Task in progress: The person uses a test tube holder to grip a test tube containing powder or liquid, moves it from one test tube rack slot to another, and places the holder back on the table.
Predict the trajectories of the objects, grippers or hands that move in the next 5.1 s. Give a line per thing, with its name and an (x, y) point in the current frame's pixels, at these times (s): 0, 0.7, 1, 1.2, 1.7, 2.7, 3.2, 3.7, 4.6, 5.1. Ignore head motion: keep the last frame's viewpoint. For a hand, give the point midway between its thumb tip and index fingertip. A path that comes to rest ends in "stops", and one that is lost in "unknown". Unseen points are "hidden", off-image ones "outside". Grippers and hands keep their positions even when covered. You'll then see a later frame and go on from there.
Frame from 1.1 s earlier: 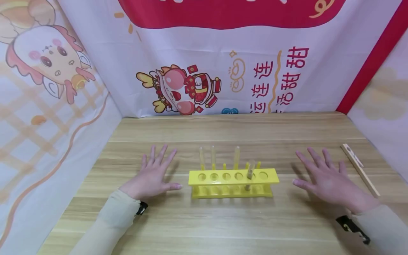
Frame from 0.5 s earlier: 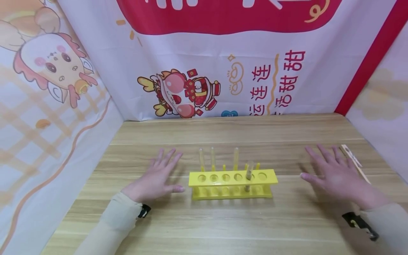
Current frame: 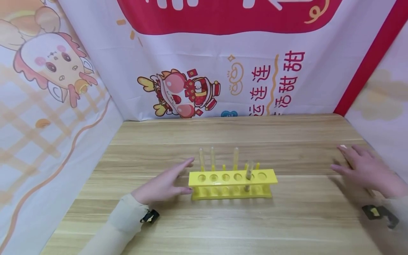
wooden test tube holder: (345, 148) (357, 166) (351, 165) (349, 164) (338, 164) hidden (255, 172) (251, 164) (243, 160) (242, 163)
left hand: (191, 174) (198, 178) (198, 183) stops
right hand: (331, 154) (349, 168) stops

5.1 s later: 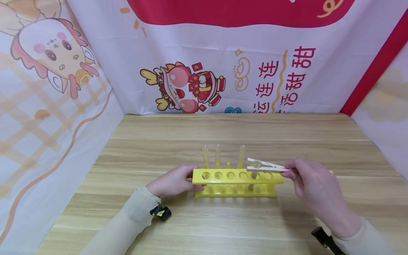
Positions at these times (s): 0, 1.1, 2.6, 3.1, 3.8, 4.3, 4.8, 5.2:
wooden test tube holder: (279, 169) (277, 175) (278, 171) (283, 164) (290, 150) (287, 148) (281, 149) (277, 150)
test tube with dark powder: (254, 174) (255, 174) (257, 171) (260, 164) (265, 152) (263, 149) (257, 149) (254, 151)
right hand: (281, 169) (276, 175) (276, 172) (285, 166) (293, 153) (291, 151) (284, 151) (280, 153)

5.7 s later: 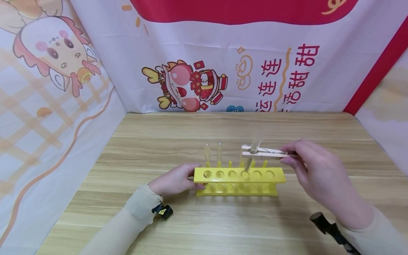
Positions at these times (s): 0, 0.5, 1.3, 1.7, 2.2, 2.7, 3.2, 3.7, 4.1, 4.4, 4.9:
wooden test tube holder: (276, 153) (274, 155) (270, 163) (267, 168) (266, 170) (265, 171) (265, 171) (266, 170) (267, 167) (268, 165) (271, 156)
test tube with dark powder: (252, 154) (251, 155) (248, 163) (246, 168) (245, 171) stops
right hand: (278, 156) (274, 157) (270, 165) (268, 168) (266, 170) (266, 171) (266, 171) (267, 170) (269, 168) (271, 166) (272, 157)

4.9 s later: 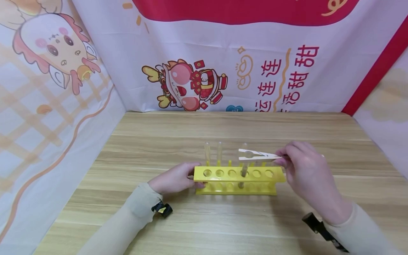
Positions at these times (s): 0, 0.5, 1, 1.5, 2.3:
wooden test tube holder: (271, 156) (285, 141) (307, 134) (336, 137) hidden
right hand: (272, 156) (287, 143) (309, 140) (335, 142) unknown

